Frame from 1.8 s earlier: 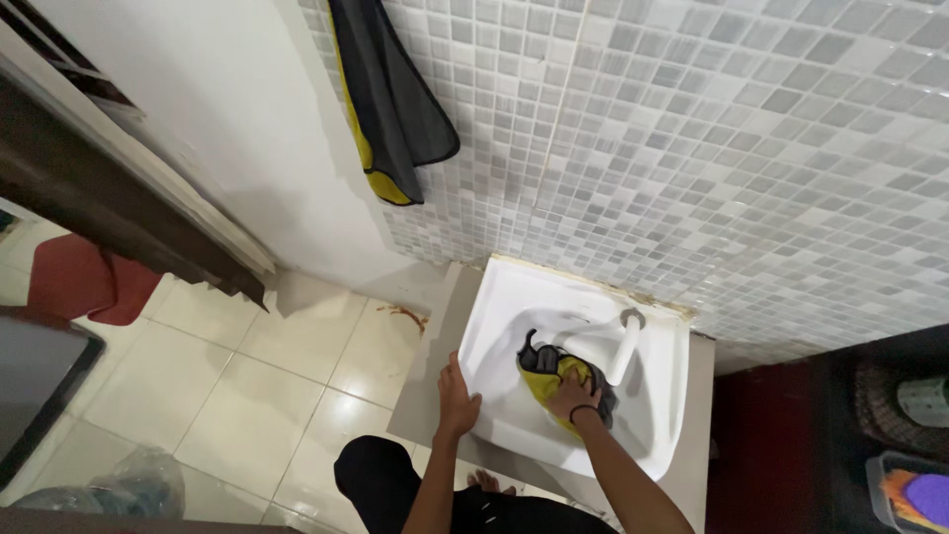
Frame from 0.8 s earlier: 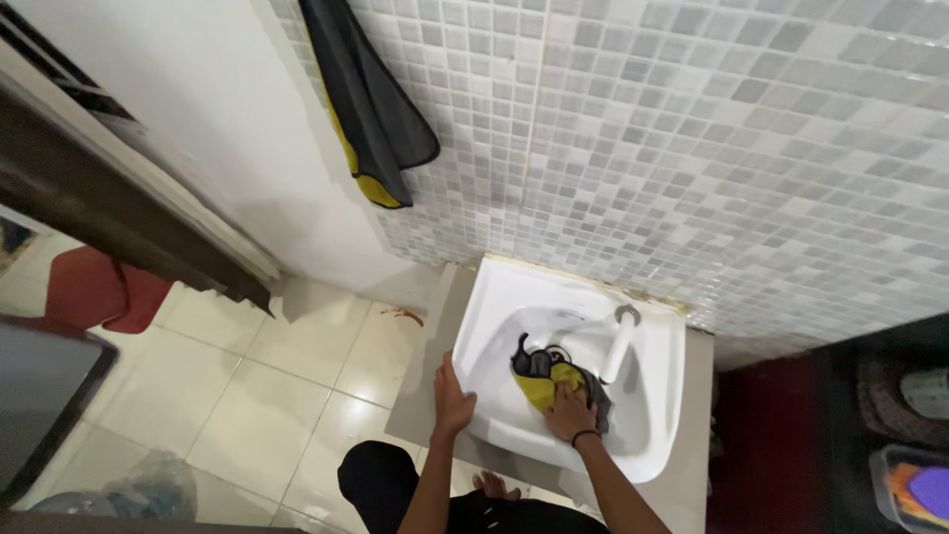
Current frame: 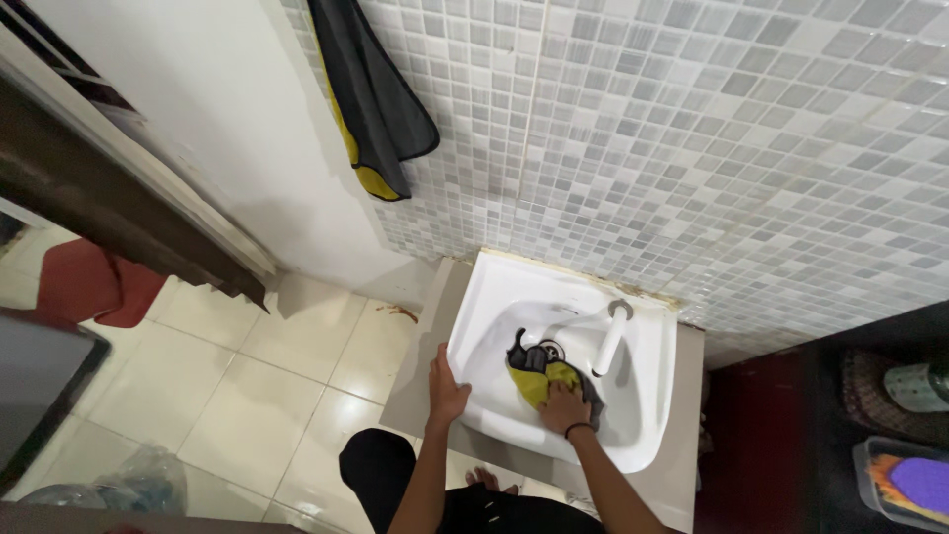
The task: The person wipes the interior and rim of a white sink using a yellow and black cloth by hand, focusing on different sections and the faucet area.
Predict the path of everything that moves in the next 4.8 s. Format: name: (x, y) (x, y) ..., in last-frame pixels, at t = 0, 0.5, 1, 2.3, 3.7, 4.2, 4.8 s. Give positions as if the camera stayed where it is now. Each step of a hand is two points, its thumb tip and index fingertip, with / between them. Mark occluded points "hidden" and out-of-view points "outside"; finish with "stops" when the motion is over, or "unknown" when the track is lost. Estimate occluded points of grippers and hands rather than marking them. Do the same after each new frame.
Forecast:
right hand: (537, 403)/(552, 378) (533, 395)/(553, 371) (526, 392)/(536, 385) (532, 395)/(546, 368) (526, 382)/(542, 351) (530, 402)/(541, 367) (528, 402)/(543, 369)

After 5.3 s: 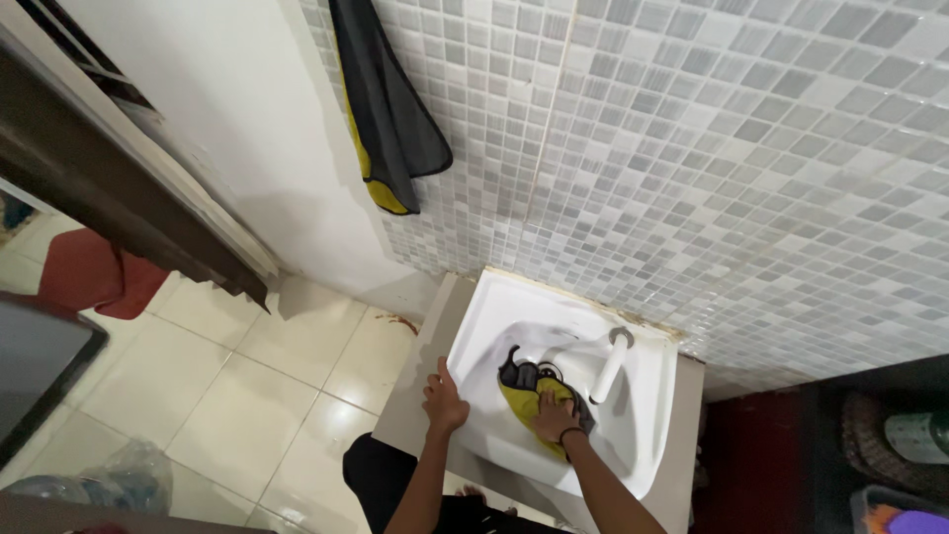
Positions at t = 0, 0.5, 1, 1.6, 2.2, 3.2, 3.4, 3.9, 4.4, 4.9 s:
right hand: (526, 419)/(541, 386) (534, 428)/(544, 406) (520, 408)/(541, 384) (530, 425)/(545, 391) (525, 419)/(544, 381) (534, 436)/(547, 413) (532, 431)/(551, 405) (522, 421)/(549, 383) (524, 422)/(545, 389) (525, 426)/(547, 397)

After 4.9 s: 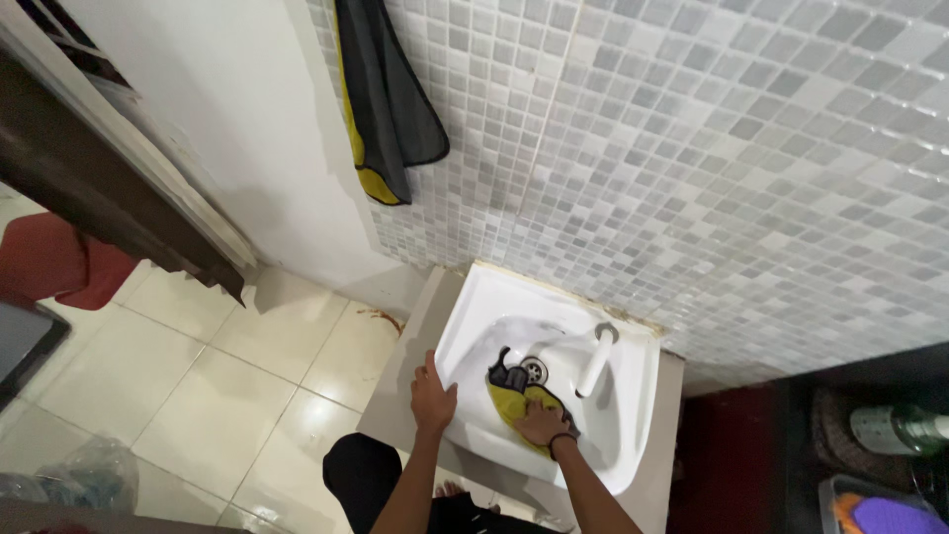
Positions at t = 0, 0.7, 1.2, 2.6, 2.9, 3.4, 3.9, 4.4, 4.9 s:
yellow and black cloth: (526, 402) (526, 394) (534, 409) (519, 396) (549, 394) (537, 376) (538, 383) (547, 404) (542, 375)
right hand: (509, 422)/(531, 395) (505, 413)/(532, 382) (518, 428)/(540, 407) (509, 417)/(524, 387) (537, 413)/(562, 381) (528, 400)/(542, 352) (532, 406)/(539, 356) (534, 425)/(550, 390) (529, 391)/(547, 351)

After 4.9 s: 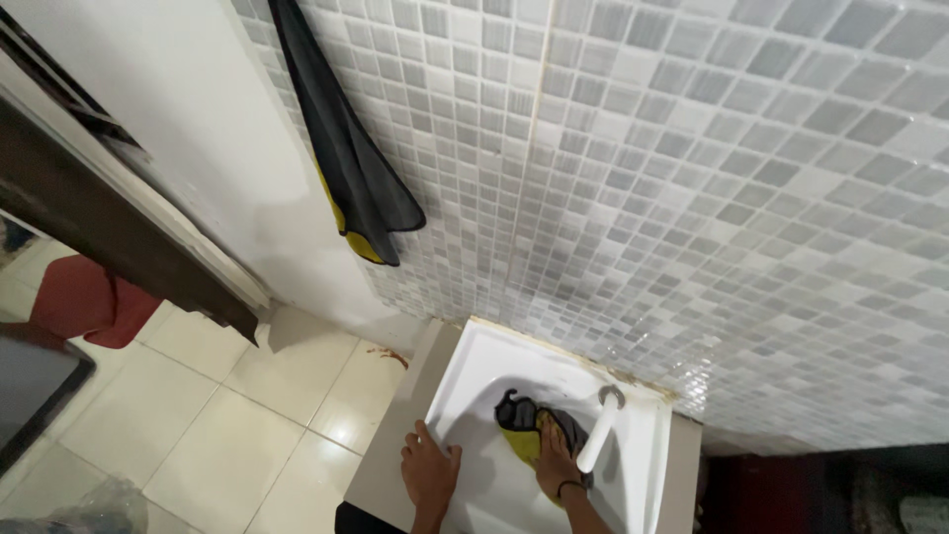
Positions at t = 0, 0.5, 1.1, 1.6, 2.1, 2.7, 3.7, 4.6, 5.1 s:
yellow and black cloth: (540, 436) (538, 436) (541, 456) (537, 431) (532, 466) (523, 455) (523, 458) (524, 422) (524, 424)
right hand: (525, 453)/(545, 409) (529, 455)/(545, 412) (526, 474)/(551, 438) (520, 452)/(544, 410) (517, 489)/(538, 466) (501, 473)/(527, 436) (509, 481)/(525, 450) (515, 440)/(532, 411) (517, 440)/(530, 413)

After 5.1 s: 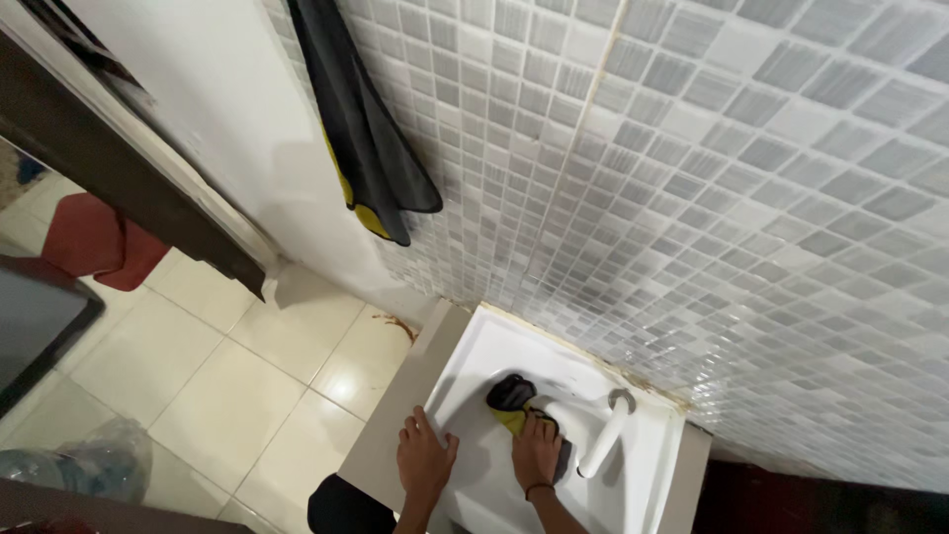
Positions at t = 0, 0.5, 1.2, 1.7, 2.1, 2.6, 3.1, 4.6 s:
yellow and black cloth: (523, 415) (519, 437) (526, 444) (527, 436) (512, 464) (531, 457) (521, 436) (517, 431)
right hand: (514, 431)/(531, 405) (497, 447)/(523, 453) (520, 460)/(544, 427) (512, 452)/(536, 428) (499, 484)/(517, 471) (520, 474)/(542, 450) (513, 449)/(526, 423) (506, 442)/(524, 415)

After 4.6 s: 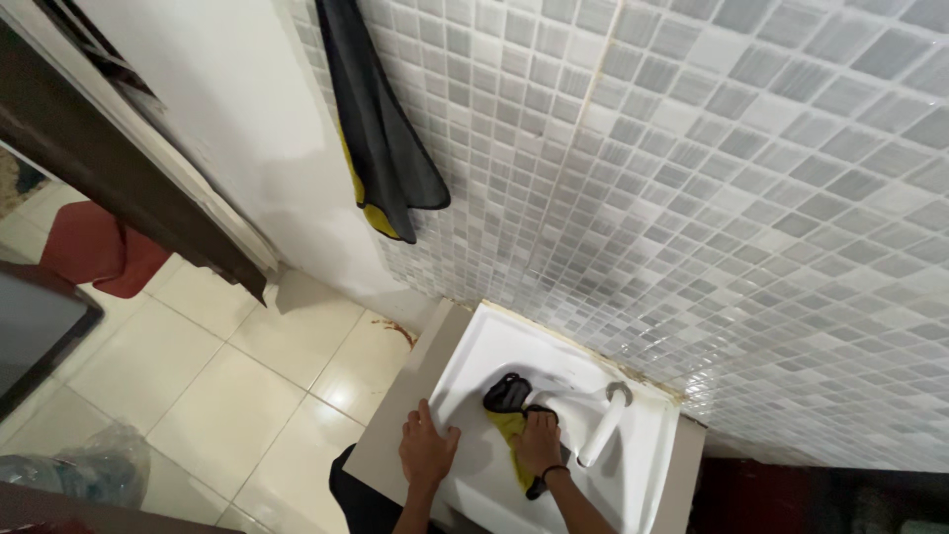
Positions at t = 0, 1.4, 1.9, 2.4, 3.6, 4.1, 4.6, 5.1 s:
yellow and black cloth: (519, 423) (516, 420) (518, 442) (528, 449) (525, 433) (504, 447) (512, 424) (516, 426)
right hand: (509, 433)/(526, 408) (507, 432)/(526, 406) (512, 462)/(527, 435) (518, 472)/(543, 434) (518, 441)/(528, 411) (505, 473)/(516, 444) (492, 427)/(530, 402) (507, 436)/(527, 417)

